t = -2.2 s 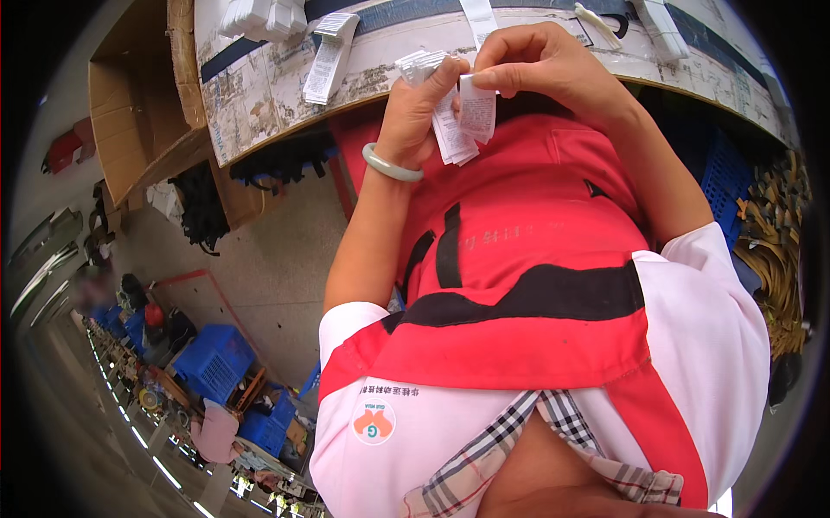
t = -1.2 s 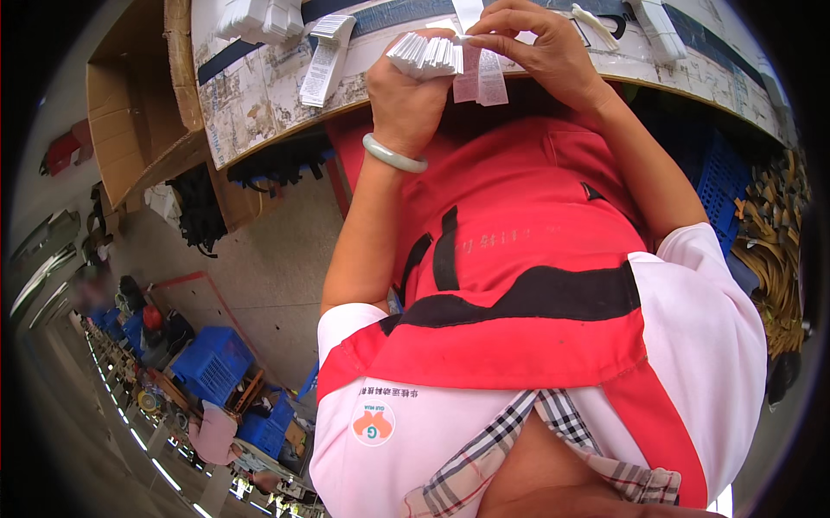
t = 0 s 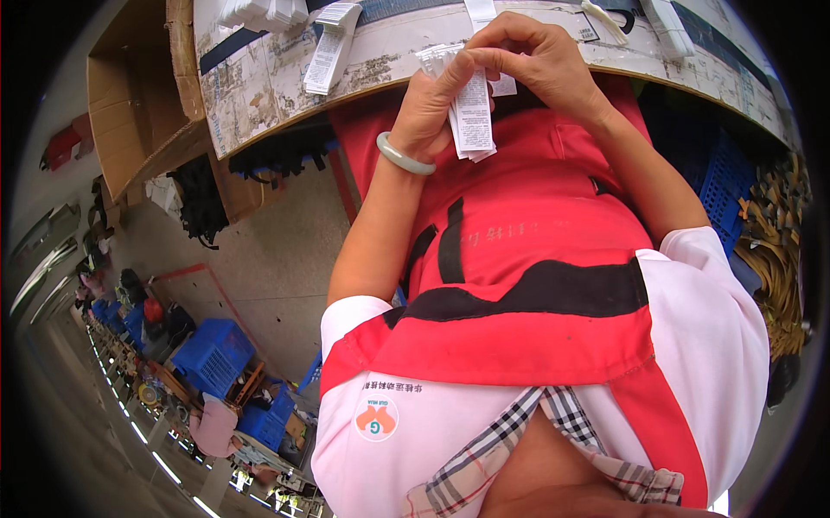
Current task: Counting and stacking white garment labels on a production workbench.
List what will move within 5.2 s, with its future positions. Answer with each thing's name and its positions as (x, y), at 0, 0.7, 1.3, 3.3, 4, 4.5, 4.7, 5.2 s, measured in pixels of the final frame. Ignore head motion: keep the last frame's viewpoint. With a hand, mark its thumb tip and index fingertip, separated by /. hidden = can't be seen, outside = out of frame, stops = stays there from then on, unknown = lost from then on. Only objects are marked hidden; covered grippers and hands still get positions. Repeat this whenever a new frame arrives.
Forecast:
bundle of white garment labels: (454, 88) (456, 91) (433, 68) (437, 68) (438, 68) (437, 68) (437, 67) (436, 47)
white printed garment label: hidden hidden hidden (489, 46) (492, 42) (491, 35) (492, 38) (474, 67)
left hand: (444, 53)/(489, 68) (463, 67)/(487, 73) (472, 70)/(466, 57) (478, 73)/(474, 66) (470, 80)/(470, 68) (473, 80)/(470, 70) (471, 79)/(469, 69) (464, 51)/(453, 32)
right hand: (477, 57)/(472, 55) (477, 66)/(475, 57) (488, 22)/(486, 15) (492, 25)/(492, 17) (485, 18)/(491, 15) (483, 10)/(490, 4) (482, 12)/(488, 5) (485, 28)/(494, 23)

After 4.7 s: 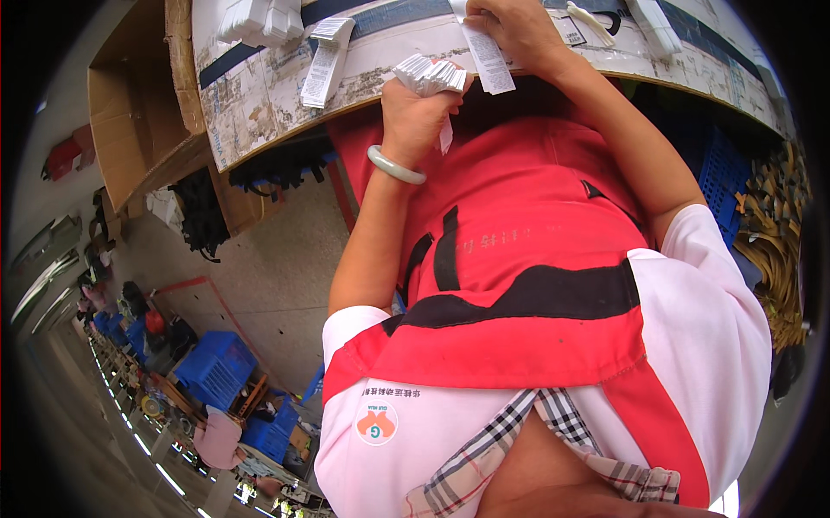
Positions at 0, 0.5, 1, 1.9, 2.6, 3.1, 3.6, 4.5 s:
bundle of white garment labels: (431, 78) (428, 58) (416, 71) (439, 105) (427, 82) (412, 62) (415, 68) (447, 105)
white printed garment label: (484, 47) (466, 76) (474, 88) (468, 134) hidden hidden hidden hidden
white printed garment label: hidden hidden hidden (475, 27) (474, 37) (464, 51) (462, 71) (465, 114)
left hand: (463, 88)/(461, 78) (455, 61)/(444, 43) (457, 70)/(449, 54) (462, 94)/(461, 79) (463, 84)/(458, 73) (449, 66)/(445, 47) (450, 76)/(445, 56) (406, 64)/(470, 71)
right hand: (473, 21)/(478, 14) (475, 38)/(484, 32) (472, 58)/(468, 59) (540, 23)/(539, 7) (474, 23)/(473, 11) (477, 27)/(477, 17) (473, 58)/(466, 51) (458, 72)/(452, 62)

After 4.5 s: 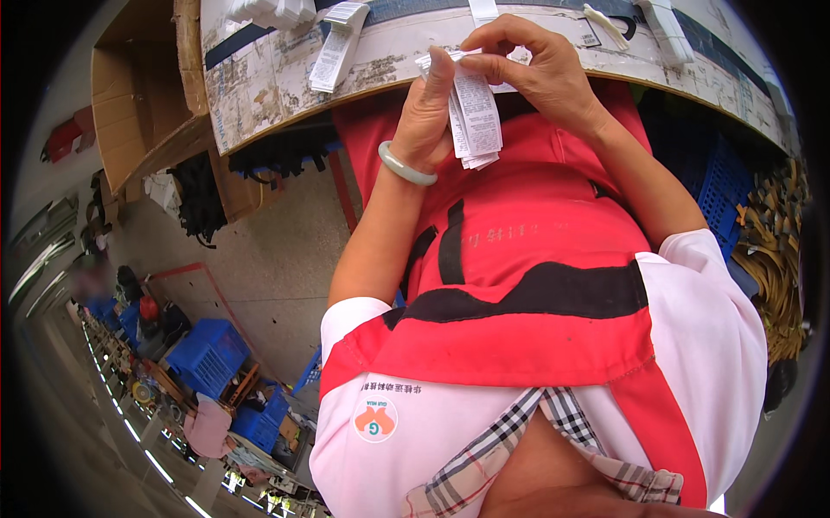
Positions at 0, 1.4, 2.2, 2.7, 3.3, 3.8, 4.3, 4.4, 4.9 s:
bundle of white garment labels: (459, 97) (427, 57) (446, 97) (435, 82) (433, 56) (433, 58) (426, 56) (431, 53) (423, 63)
white printed garment label: hidden (477, 70) (485, 119) (463, 123) hidden hidden hidden hidden hidden
white printed garment label: hidden hidden hidden (491, 44) (493, 41) (490, 41) (487, 51) (481, 63) (480, 77)
left hand: (421, 53)/(483, 64) (462, 69)/(459, 48) (462, 71)/(474, 68) (467, 75)/(462, 66) (474, 59)/(468, 44) (474, 63)/(469, 50) (468, 54)/(455, 33) (471, 53)/(458, 33) (470, 65)/(459, 49)
right hand: (473, 64)/(467, 54) (492, 51)/(482, 42) (474, 56)/(470, 54) (494, 27)/(496, 22) (502, 18)/(500, 14) (505, 8)/(502, 9) (499, 19)/(497, 16) (492, 32)/(491, 30) (489, 53)/(481, 48)

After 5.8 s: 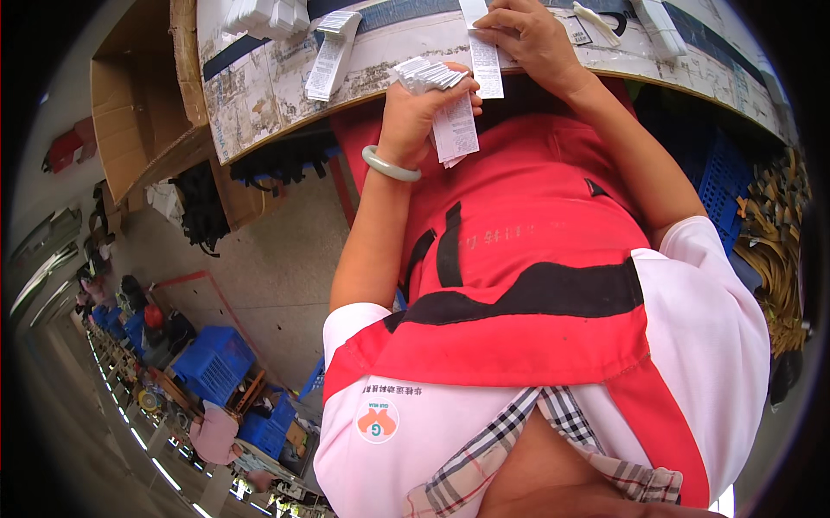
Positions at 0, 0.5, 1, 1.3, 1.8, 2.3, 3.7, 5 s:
bundle of white garment labels: (434, 93) (418, 71) (424, 87) (442, 98) (444, 104) (459, 106) (458, 27) (470, 32)
white printed garment label: (482, 49) (468, 66) (495, 95) (465, 121) (469, 126) hidden hidden hidden
left hand: (466, 82)/(465, 68) (456, 74)/(451, 56) (456, 76)/(454, 59) (435, 77)/(462, 67) (454, 85)/(466, 75) (483, 102)/(487, 85) (460, 56)/(445, 22) (463, 57)/(448, 18)
right hand: (482, 32)/(483, 25) (475, 64)/(466, 50) (500, 98)/(500, 96) (466, 84)/(463, 80) (469, 80)/(465, 73) (492, 132)/(418, 54) (478, 64)/(446, 31) outside

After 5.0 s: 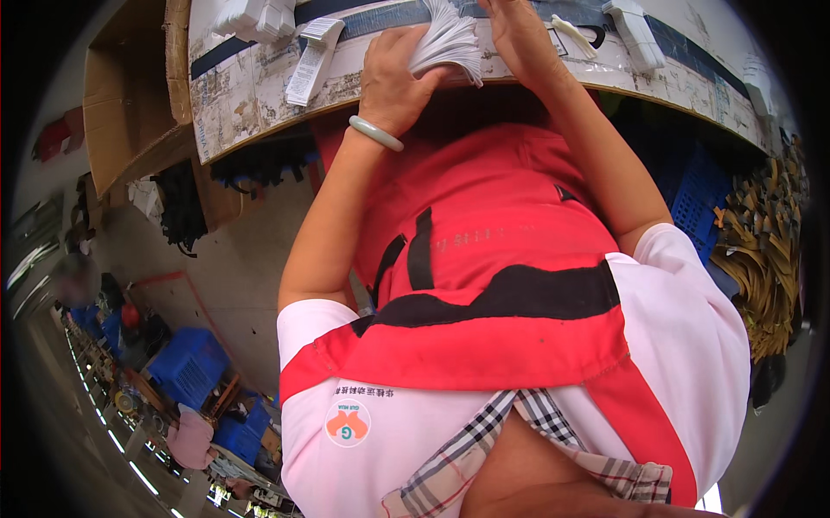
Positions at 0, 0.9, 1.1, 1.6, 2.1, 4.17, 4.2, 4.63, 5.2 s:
right hand: outside outside (513, 15)/outside (486, 85)/(496, 65) (479, 78)/(489, 64) outside outside outside/(352, 8) outside

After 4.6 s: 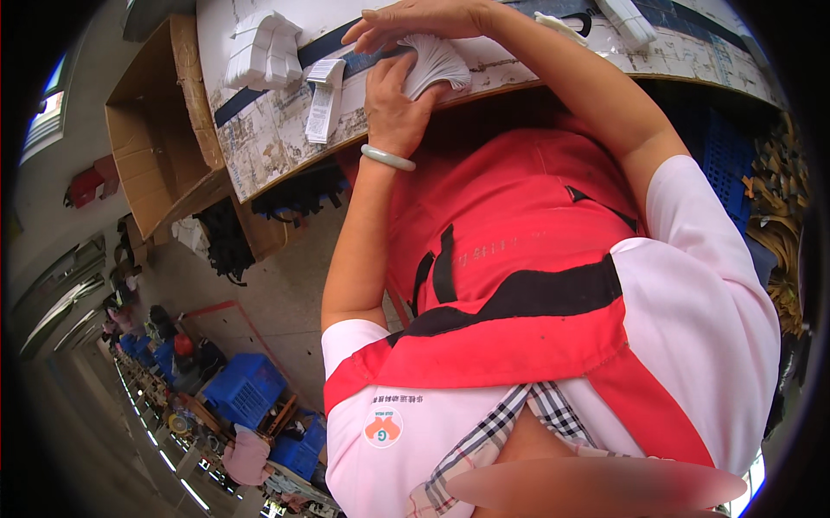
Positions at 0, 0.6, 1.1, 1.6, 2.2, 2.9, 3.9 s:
left hand: (439, 85)/(415, 55) (440, 83)/(420, 56) (441, 84)/(421, 58) (437, 84)/(414, 57) (435, 82)/(420, 61) (450, 80)/(432, 56) (448, 83)/(429, 54)
right hand: (366, 16)/(348, 44) (382, 1)/(357, 31) outside/(365, 19) (392, 7)/(365, 34) (451, 83)/(400, 50) (455, 72)/(431, 41) (442, 17)/(424, 13)

